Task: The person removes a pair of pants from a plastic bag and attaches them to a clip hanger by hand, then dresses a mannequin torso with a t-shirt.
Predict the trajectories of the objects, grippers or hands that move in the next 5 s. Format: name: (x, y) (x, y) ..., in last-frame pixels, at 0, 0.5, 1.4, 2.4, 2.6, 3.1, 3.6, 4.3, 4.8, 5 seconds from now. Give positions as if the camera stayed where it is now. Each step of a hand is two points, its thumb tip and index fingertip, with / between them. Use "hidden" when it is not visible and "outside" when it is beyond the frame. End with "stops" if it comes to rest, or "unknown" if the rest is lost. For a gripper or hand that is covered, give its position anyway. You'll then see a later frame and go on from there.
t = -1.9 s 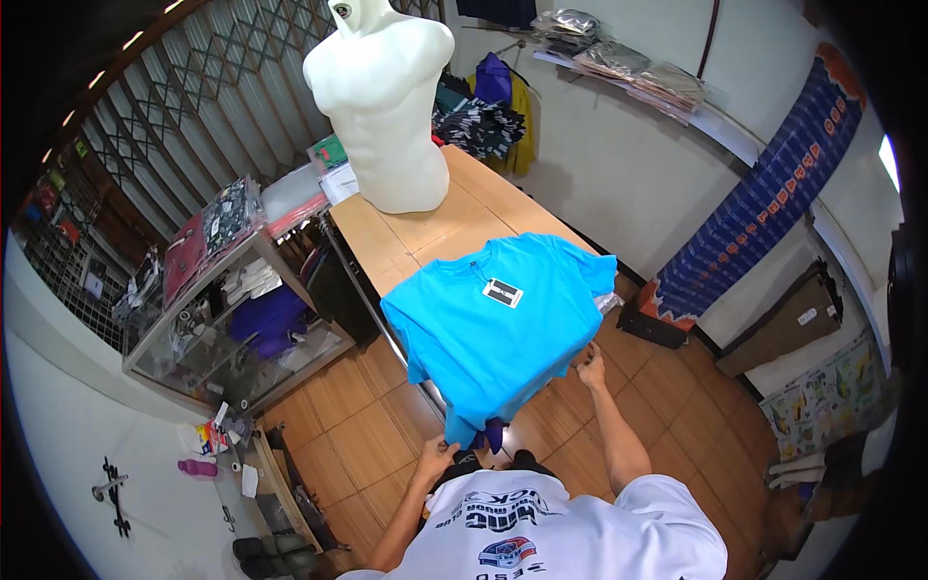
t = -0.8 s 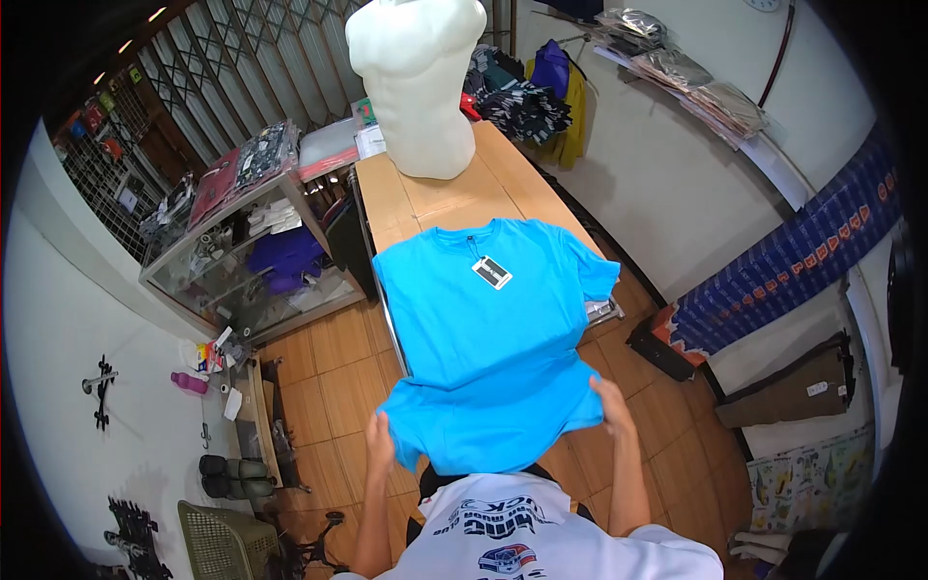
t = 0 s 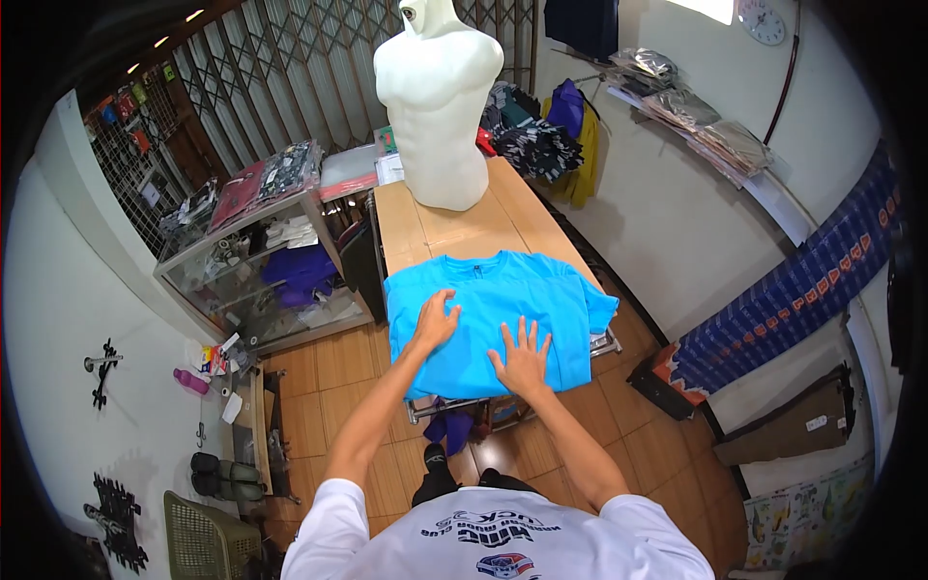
bright blue t-shirt: (490, 319) (490, 319) (498, 312) (472, 330) (366, 307) (208, 366) (193, 353) (225, 239) (261, 200) (251, 179)
left hand: (458, 306)/(452, 291) (451, 292)/(450, 286) (486, 351)/(484, 342) (367, 262)/(364, 262) (234, 268)/(232, 272) (135, 341)/(137, 347) (131, 340)/(135, 349) (188, 227)/(190, 233) (265, 167)/(269, 164) (255, 168)/(267, 165)
right hand: (491, 354)/(506, 325) (492, 353)/(507, 325) (501, 358)/(499, 351) (566, 401)/(566, 392) (564, 339)/(564, 339) (310, 280)/(315, 283) (266, 271)/(277, 266) (253, 218)/(264, 208) (242, 179)/(252, 176) (251, 158)/(260, 159)

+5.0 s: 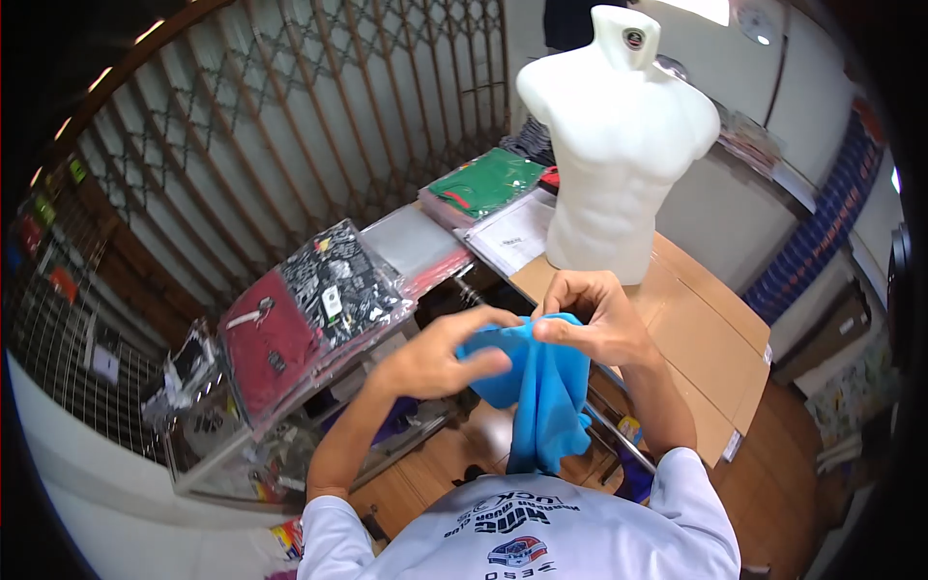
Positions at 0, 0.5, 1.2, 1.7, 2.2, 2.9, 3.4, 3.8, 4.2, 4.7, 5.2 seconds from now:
bright blue t-shirt: (536, 380) (550, 347) (661, 260) (686, 230) (659, 180) (633, 78) (626, 108) (624, 95) (625, 106) (622, 100) (609, 82)
left hand: (502, 344)/(506, 324) (555, 306)/(551, 303) (608, 250)/(607, 245) (635, 201)/(634, 193) (614, 147)/(610, 143) (582, 1)/(580, 1) (588, 34)/(584, 37) (592, 13)/(591, 27) (588, 25)/(583, 38) (573, 36)/(562, 37) (525, 68)/(526, 65)
right hand: (541, 336)/(558, 329) (605, 338)/(605, 340) (692, 232)/(683, 228) (728, 210)/(720, 199) (711, 180)/(717, 177) (685, 38)/(678, 27) (664, 53)/(671, 56) (667, 40)/(666, 50) (666, 52)/(675, 64) (668, 58)/(671, 60) (636, 15)/(643, 7)

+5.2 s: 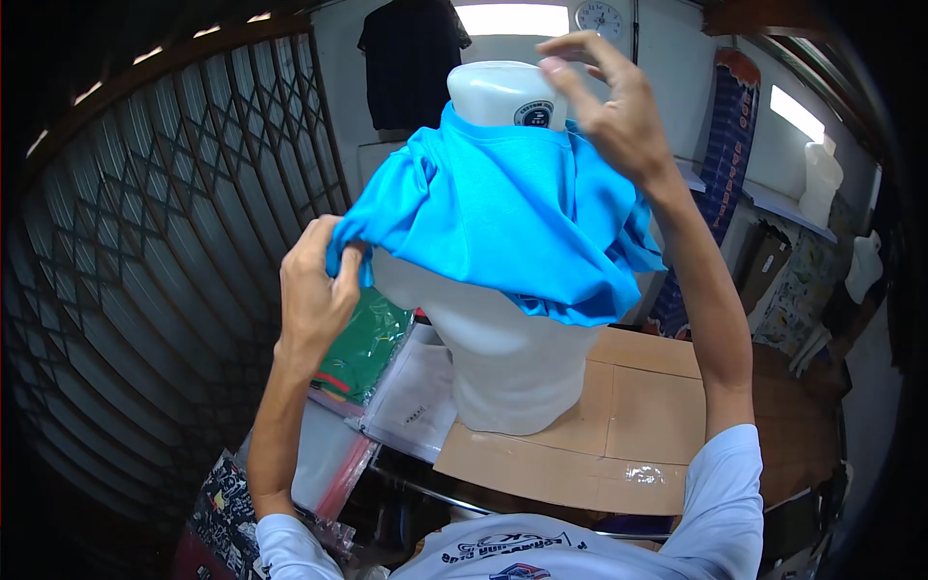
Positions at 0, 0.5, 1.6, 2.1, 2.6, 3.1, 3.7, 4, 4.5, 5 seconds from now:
bright blue t-shirt: (500, 217) (495, 188) (470, 193) (459, 217) (479, 234) (504, 233) (478, 197) (483, 202) (486, 205) (501, 203)
left hand: (353, 241)/(353, 234) (323, 99)/(363, 117) (316, 230)/(334, 221) (410, 318)/(425, 310) (362, 304)/(361, 303) (621, 148)/(611, 64) (540, 55)/(527, 50) (570, 39)/(551, 47) (578, 45)/(563, 51) (577, 51)/(552, 60)
right hand: (548, 79)/(548, 55) (474, 52)/(469, 39) (488, 70)/(501, 79) (481, 75)/(481, 59) (598, 217)/(621, 166) (643, 75)/(618, 77) (596, 143)/(592, 143) (598, 123)/(585, 132) (581, 122)/(579, 134) (627, 145)/(617, 149)

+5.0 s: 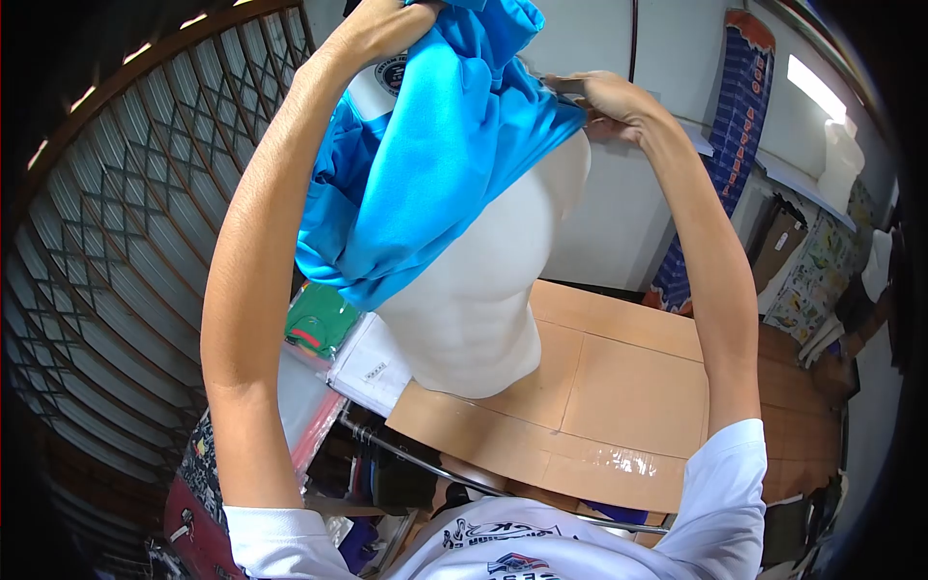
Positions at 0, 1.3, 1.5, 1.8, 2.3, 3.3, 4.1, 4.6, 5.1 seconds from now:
bright blue t-shirt: (428, 159) (443, 226) (447, 224) (443, 231) (445, 242) (438, 245) (438, 240) (614, 292) hidden
white mannequin torso with neck sticker: (457, 258) (457, 258) (457, 258) (457, 258) (457, 258) (457, 258) (438, 217) (631, 263) hidden
left hand: outside/(431, 7) (336, 279)/(331, 263) (343, 284)/(348, 277) (365, 334)/(366, 334) (376, 339)/(366, 322) (266, 240)/(266, 234) (310, 235)/(316, 219) (446, 222)/(452, 180) (823, 508)/(830, 423)
right hand: (555, 84)/(550, 92) (532, 270)/(525, 259) (533, 268)/(527, 269) (545, 282)/(543, 286) (562, 288)/(561, 278) (598, 165)/(591, 163) (571, 180)/(581, 186) (807, 349)/(792, 319) unknown

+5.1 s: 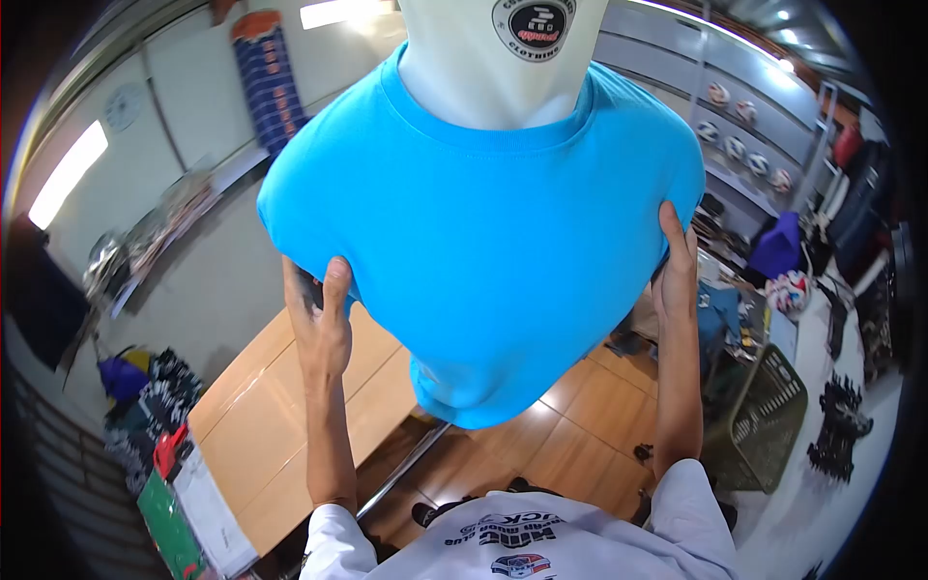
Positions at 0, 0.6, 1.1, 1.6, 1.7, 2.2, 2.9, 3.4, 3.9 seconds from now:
bright blue t-shirt: (486, 246) (641, 214) (592, 172) (525, 136) (511, 125) (450, 79) (397, 62) (369, 56) (345, 62)
white mannequin torso with neck sticker: (487, 215) (633, 205) (589, 168) (515, 133) (502, 121) (443, 76) (395, 61) (367, 53) (343, 58)
left hand: (338, 258)/(311, 224) (568, 187)/(539, 172) (541, 157)/(517, 152) (485, 124)/(461, 130) (473, 114)/(450, 122) (431, 77)/(408, 79) (388, 52)/(361, 56) (356, 30)/(336, 35) (332, 35)/(318, 37)
right hand: (668, 203)/(651, 190) (727, 212)/(719, 217) (658, 163)/(656, 169) (573, 118)/(571, 121) (556, 107)/(554, 109) (492, 59)/(494, 61) (424, 41)/(427, 39) (388, 21)/(382, 21) (359, 26)/(356, 25)

